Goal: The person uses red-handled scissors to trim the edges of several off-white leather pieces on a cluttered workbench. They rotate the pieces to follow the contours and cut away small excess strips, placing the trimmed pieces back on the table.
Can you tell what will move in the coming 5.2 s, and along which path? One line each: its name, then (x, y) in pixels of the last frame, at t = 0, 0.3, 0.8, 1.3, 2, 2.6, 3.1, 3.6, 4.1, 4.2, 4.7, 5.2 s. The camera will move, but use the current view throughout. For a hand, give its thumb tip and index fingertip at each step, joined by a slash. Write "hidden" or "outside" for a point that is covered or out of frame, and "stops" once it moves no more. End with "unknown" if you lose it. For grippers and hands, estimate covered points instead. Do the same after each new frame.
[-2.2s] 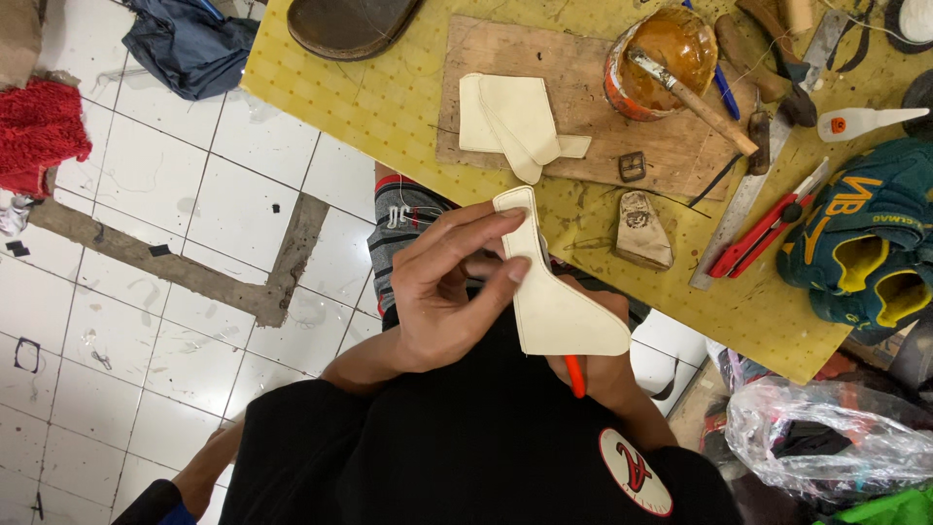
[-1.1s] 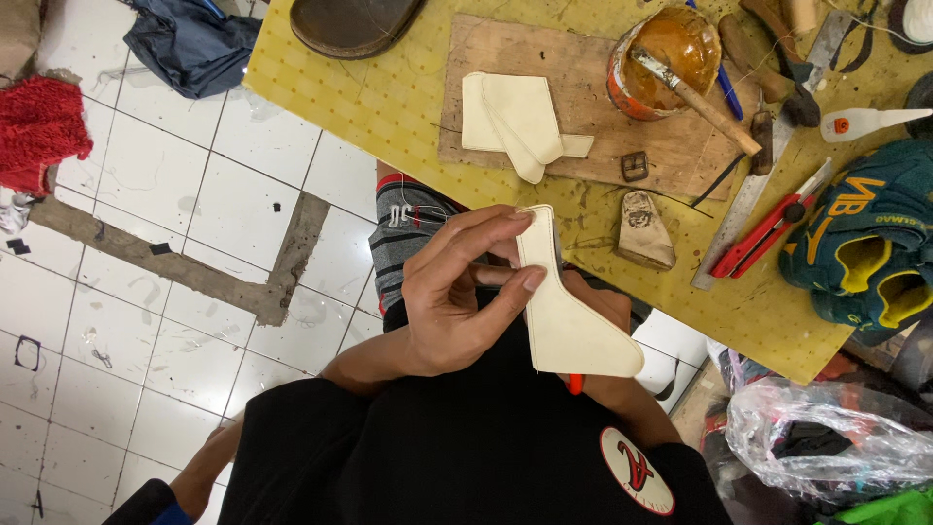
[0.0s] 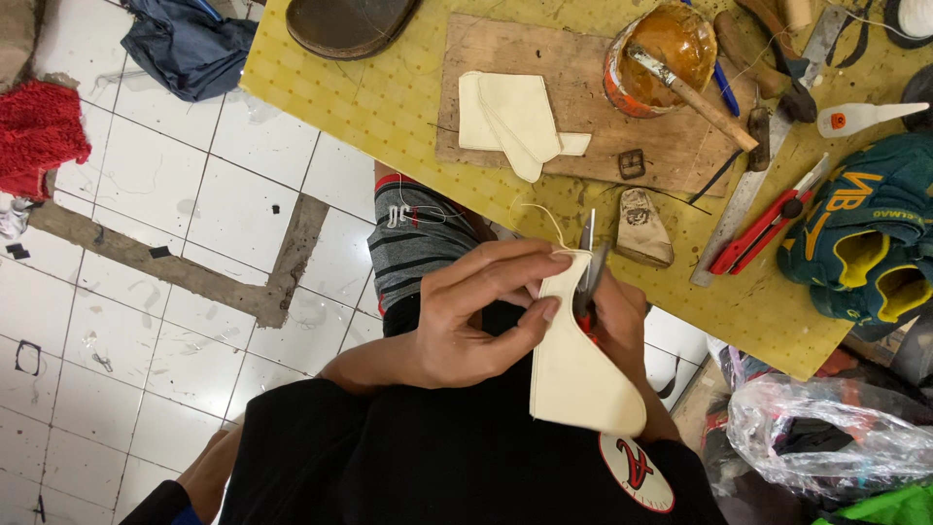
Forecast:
red-handled scissors: (588, 292) (591, 307) (590, 309) (590, 310) (587, 309) (574, 315) (570, 317) (569, 316) stops
off-white stitched leather piece: (573, 362) (550, 347) (541, 296) (520, 293) (521, 298) (458, 325) (436, 324) (431, 323) (417, 320) (417, 320) (409, 316) (414, 292)
left hand: (556, 298)/(560, 261) (550, 297)/(563, 267) (538, 289)/(556, 262) (523, 283)/(546, 257) (525, 288)/(552, 263) (494, 279)/(520, 267) (489, 271)/(511, 264) (483, 272)/(508, 263) (477, 262)/(502, 260) (475, 261)/(499, 259) (471, 259)/(499, 258) (466, 259)/(499, 216)
right hand: (549, 292)/(568, 311) (561, 311)/(563, 304) (560, 312)/(561, 303) (551, 317)/(552, 301) (555, 313)/(558, 306) (543, 322)/(544, 305) (538, 327)/(540, 312) (534, 323)/(540, 317) (533, 326)/(543, 321) (536, 323)/(542, 321) (537, 324)/(544, 321) (541, 322)/(550, 323)

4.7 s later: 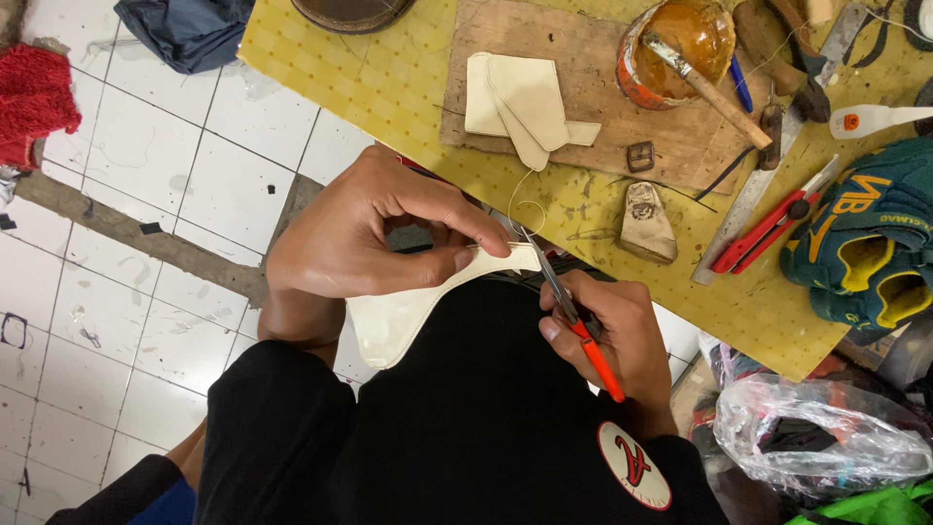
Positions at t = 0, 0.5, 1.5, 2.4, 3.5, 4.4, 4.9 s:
red-handled scissors: (569, 312) (568, 306) (538, 296) (555, 307) (549, 297) (541, 297) (539, 295)
off-white stitched leather piece: (411, 306) (416, 281) (400, 224) (400, 225) (421, 157) (454, 103) (450, 99)
left hand: (477, 250)/(507, 250) (471, 249)/(508, 205) (502, 235)/(505, 237) (522, 259)/(520, 273) (515, 255)/(504, 226) (512, 238)/(493, 174) (512, 239)/(486, 160)
right hand: (539, 318)/(546, 315) (543, 316)/(552, 318) (511, 328)/(512, 275) (534, 364)/(525, 291) (530, 356)/(521, 281) (524, 348)/(515, 281) (516, 345)/(511, 279)

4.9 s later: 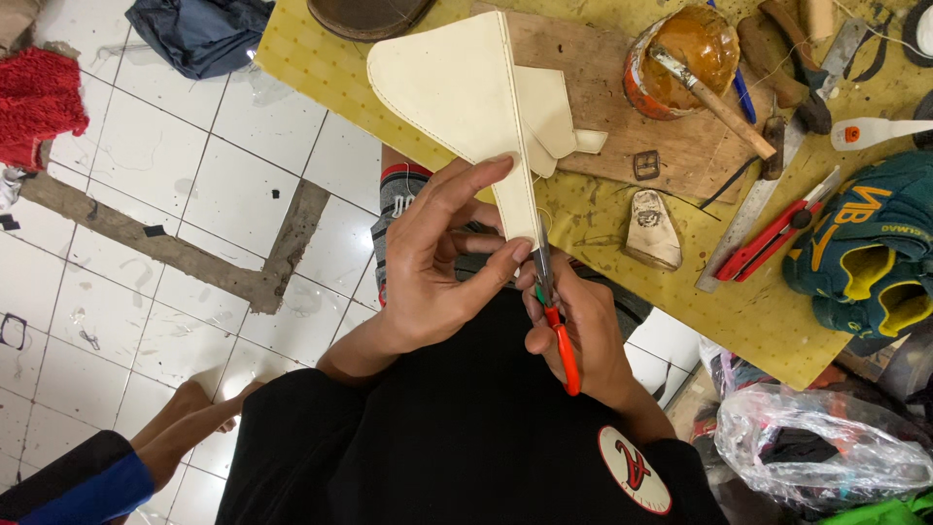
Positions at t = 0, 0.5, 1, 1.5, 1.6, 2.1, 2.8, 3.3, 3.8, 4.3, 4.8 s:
red-handled scissors: (548, 298) (548, 294) (550, 299) (554, 299) (552, 299) (559, 308) (549, 311) (563, 314) (569, 319) (579, 322) (584, 316)
off-white stitched leather piece: (466, 105) (457, 103) (467, 123) (467, 125) (463, 134) (490, 156) (468, 158) (497, 190) (504, 193) (532, 236) (538, 251)
left hand: (524, 241)/(500, 164) (525, 241)/(499, 162) (525, 240)/(507, 170) (528, 247)/(510, 179) (512, 225)/(506, 183) (528, 250)/(514, 190) (515, 235)/(508, 183) (533, 268)/(531, 209) (539, 268)/(539, 215) (548, 274)/(545, 212) (556, 283)/(553, 221)
right hand: (526, 346)/(520, 283) (520, 335)/(526, 292) (538, 353)/(523, 293) (523, 342)/(529, 294) (525, 344)/(540, 314) (542, 355)/(530, 290) (517, 315)/(520, 283) (525, 313)/(532, 285) (533, 309)/(545, 299) (541, 302)/(541, 262) (553, 296)/(551, 276)

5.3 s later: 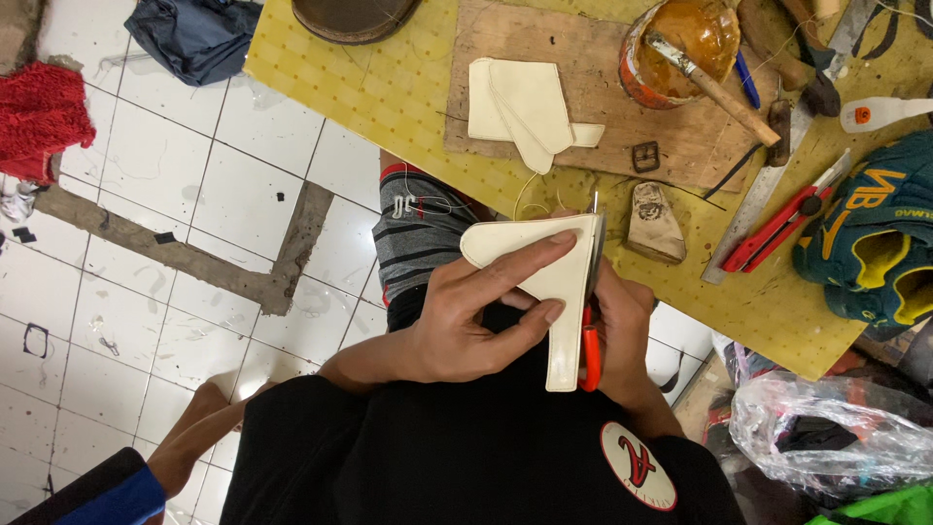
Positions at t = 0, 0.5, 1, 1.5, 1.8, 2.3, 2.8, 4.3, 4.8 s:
red-handled scissors: (590, 306) (581, 279) (587, 272) (578, 268) (588, 262) (723, 235) outside (911, 121) (875, 131)
off-white stitched leather piece: (547, 265) (500, 199) (494, 44) outside stops
off-white stitched leather piece: (531, 99) (531, 99) (531, 99) (531, 99) (642, 120) hidden hidden hidden hidden
left hand: (557, 304)/(564, 243) (525, 235)/(481, 145) (494, 107)/(465, 25) (577, 160)/(583, 119) (610, 126)/(610, 109) outside unknown
right hand: (552, 298)/(561, 282) (551, 279)/(554, 276) (565, 273)/(568, 267) (556, 273)/(561, 263) (563, 270)/(570, 259) (682, 221)/(688, 205) outside (913, 207)/(778, 116) (835, 201)/(775, 119)

